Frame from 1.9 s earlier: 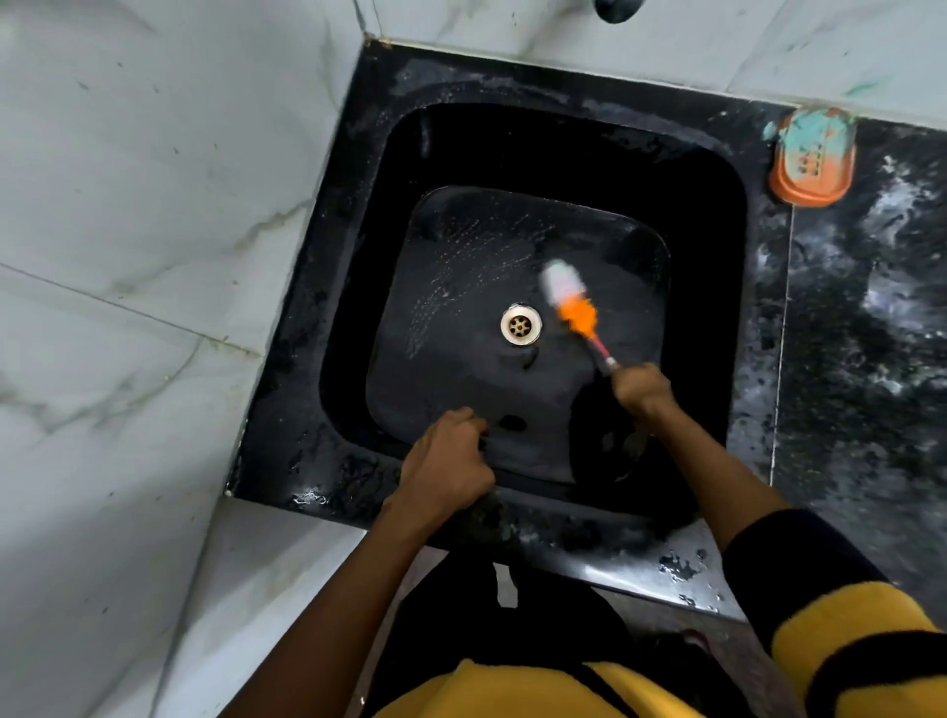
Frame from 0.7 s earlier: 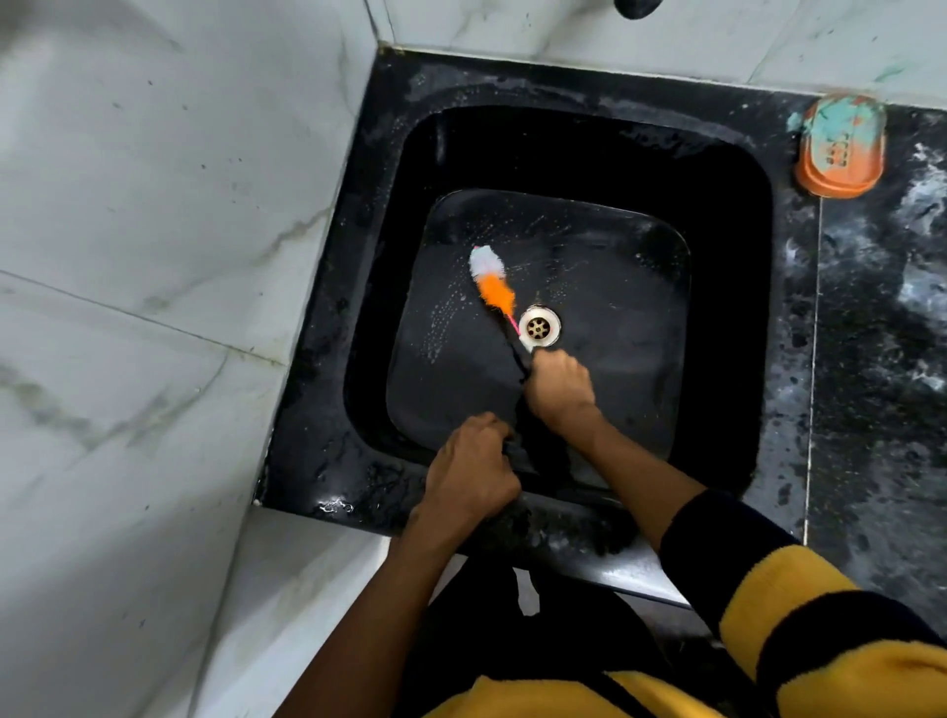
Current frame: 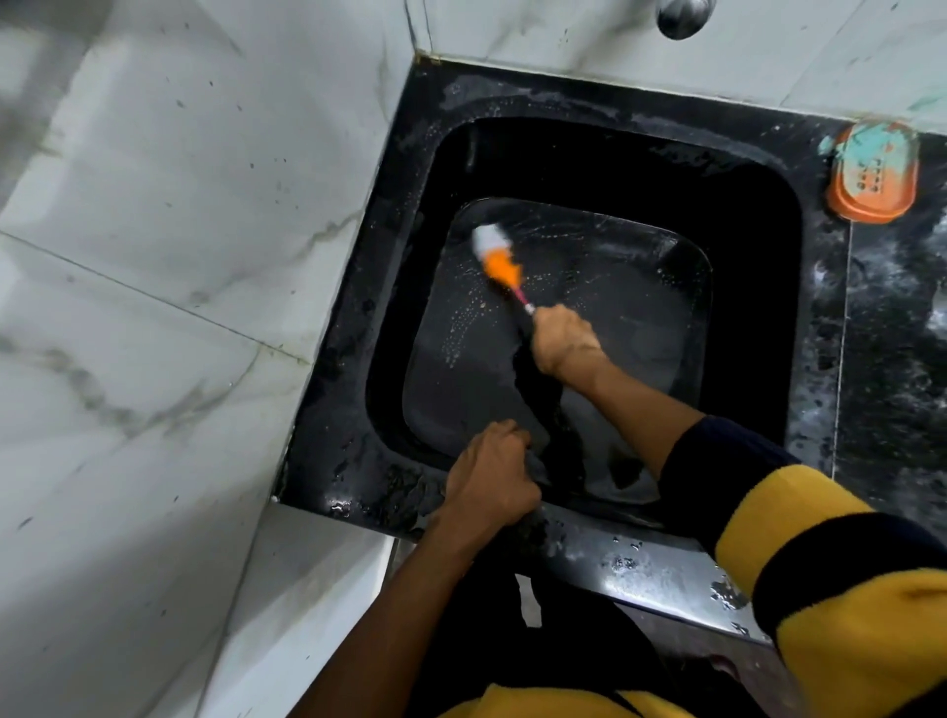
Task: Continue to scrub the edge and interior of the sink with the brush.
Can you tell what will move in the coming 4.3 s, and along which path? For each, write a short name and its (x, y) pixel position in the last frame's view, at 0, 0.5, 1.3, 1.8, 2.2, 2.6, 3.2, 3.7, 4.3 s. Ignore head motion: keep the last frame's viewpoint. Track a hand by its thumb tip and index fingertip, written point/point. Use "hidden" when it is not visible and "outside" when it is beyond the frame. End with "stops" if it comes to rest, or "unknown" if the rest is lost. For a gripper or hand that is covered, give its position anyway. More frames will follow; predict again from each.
orange and white bottle brush: (518, 293) (499, 399) (579, 367) (548, 431) (600, 435) (602, 391) (639, 412) (682, 389) (604, 382)
right hand: (546, 324)/(542, 320) (553, 415)/(558, 411) (622, 400)/(625, 401) (611, 449)/(607, 441) (648, 431)/(678, 430) (657, 407)/(675, 404) (684, 423)/(698, 420) (659, 431)/(671, 435) (609, 416)/(611, 433)

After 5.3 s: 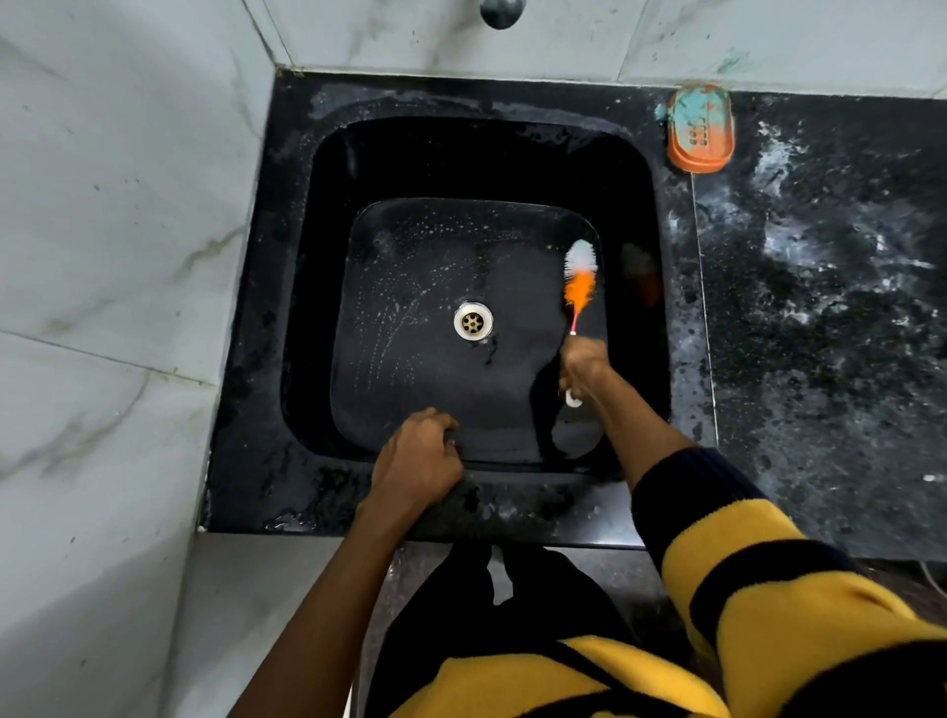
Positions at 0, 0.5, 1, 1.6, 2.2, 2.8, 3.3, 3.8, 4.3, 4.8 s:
orange and white bottle brush: (574, 320) (546, 312) (543, 371) (521, 354) (509, 375) (552, 351) (573, 316) (590, 275) (610, 259) (613, 246)
left hand: (445, 441)/(454, 427) (453, 446)/(448, 438) (452, 445)/(452, 430) (450, 447)/(444, 446) (448, 452)/(448, 428) (453, 448)/(439, 440) (457, 447)/(441, 441) (485, 450)/(472, 442) stops
right hand: (563, 350)/(559, 357) (540, 341)/(539, 346) (559, 398)/(563, 400) (553, 356)/(566, 349) (538, 371)/(550, 365) (585, 318)/(583, 318) (596, 289)/(600, 282) (601, 248)/(605, 230) (622, 227)/(622, 214) (628, 215)/(620, 203)

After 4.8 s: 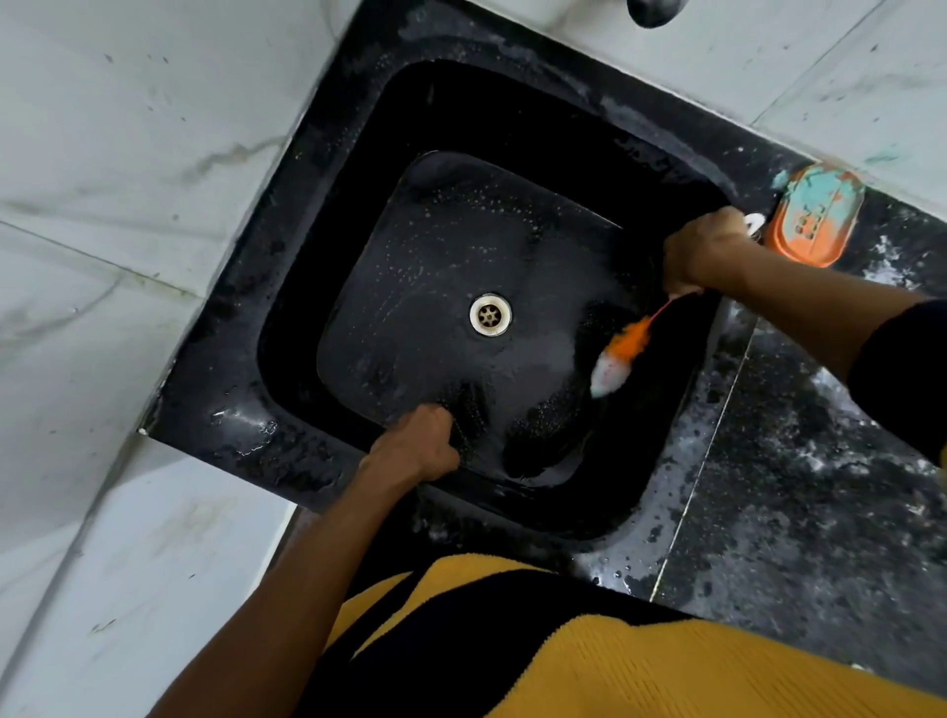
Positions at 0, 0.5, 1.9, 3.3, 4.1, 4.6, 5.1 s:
orange and white bottle brush: (660, 309) (584, 356) (507, 381) (539, 395) (529, 370) (549, 336) (564, 379)
right hand: (690, 286)/(689, 266) (599, 375)/(630, 378) (532, 400)/(531, 404) (543, 412)/(564, 426) (547, 374)/(553, 366) (578, 336)/(576, 333) (569, 404)/(585, 414)

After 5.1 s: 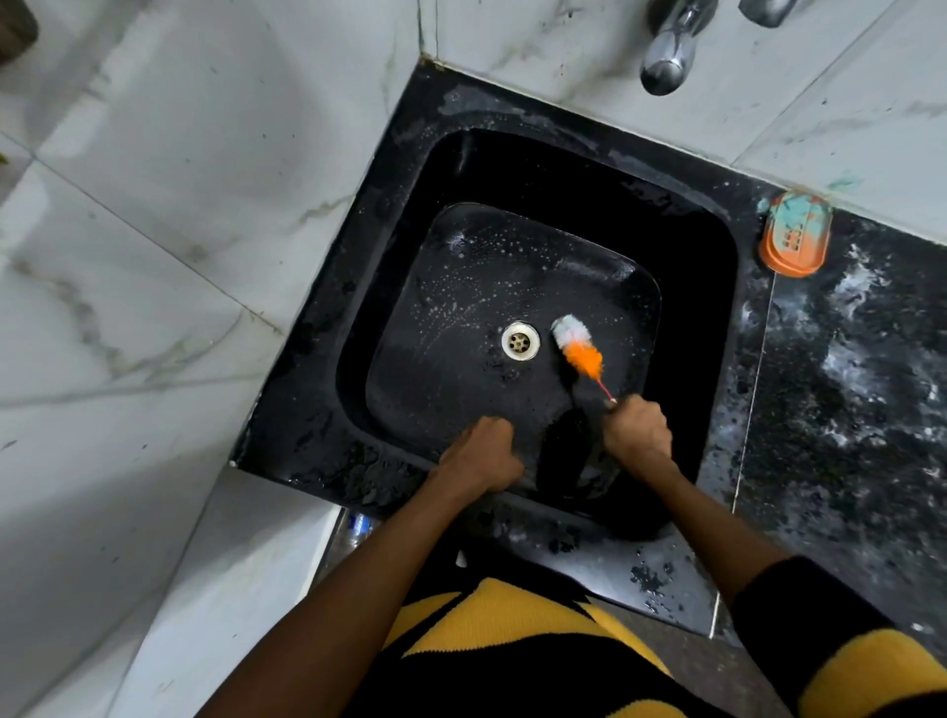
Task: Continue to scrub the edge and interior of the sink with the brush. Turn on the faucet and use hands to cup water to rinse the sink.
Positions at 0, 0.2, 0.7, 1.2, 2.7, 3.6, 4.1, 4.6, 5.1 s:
orange and white bottle brush: (604, 388) (535, 395) (556, 411) (583, 388) (514, 368) (499, 347) (489, 354) (493, 350) (478, 357)
left hand: (504, 459)/(496, 456) (506, 461)/(499, 454) (507, 458)/(500, 454) (506, 458)/(499, 457) (506, 408)/(518, 396) (483, 397)/(491, 377) (473, 401)/(480, 381) (479, 396)/(484, 378) (465, 404)/(475, 381)
right hand: (613, 409)/(627, 419) (542, 416)/(555, 425) (571, 432)/(583, 436) (599, 396)/(602, 392) (503, 401)/(500, 396) (644, 37)/(653, 59) (678, 46)/(671, 51) (587, 238)/(602, 230) (473, 181)/(448, 174)

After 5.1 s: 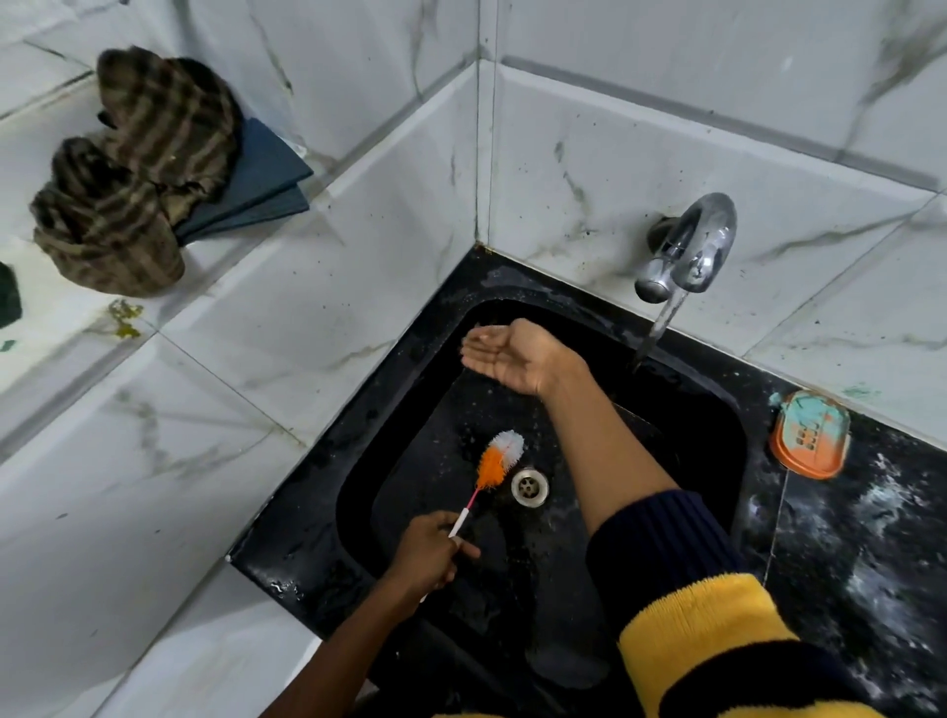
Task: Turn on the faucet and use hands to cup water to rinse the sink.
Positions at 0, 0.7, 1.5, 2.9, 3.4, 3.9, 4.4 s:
right hand: (487, 348)/(467, 340) (542, 336)/(527, 325) (554, 320)/(536, 307) (600, 398)/(608, 393) (613, 323)/(591, 308) (559, 339)/(537, 328) (608, 399)/(611, 385)

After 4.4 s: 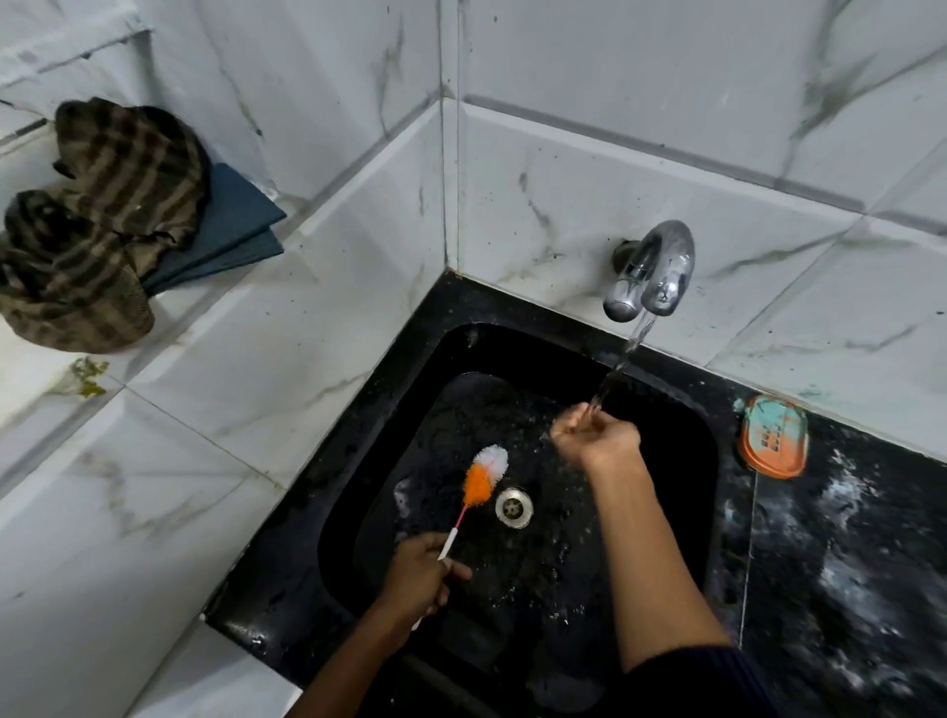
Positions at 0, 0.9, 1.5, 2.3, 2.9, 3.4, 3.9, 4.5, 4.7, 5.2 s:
orange and white bottle brush: (460, 517) (467, 511) (480, 515) (473, 515) (469, 524) (472, 538) (456, 545) (372, 529) (348, 497) (361, 494)
left hand: (440, 565)/(451, 543) (446, 558)/(459, 539) (460, 561)/(472, 545) (454, 560)/(467, 545) (449, 572)/(460, 554) (450, 586)/(463, 571) (434, 595)/(446, 573) (342, 584)/(362, 558) (313, 555)/(338, 525) (314, 541)/(347, 514)
right hand: (586, 417)/(589, 404) (575, 413)/(587, 408) (614, 422)/(607, 411) (710, 445)/(701, 429) (560, 422)/(567, 420) (704, 484)/(695, 485) (564, 440)/(557, 434) (491, 463)/(475, 455) (399, 507)/(372, 507) (566, 431)/(568, 419)

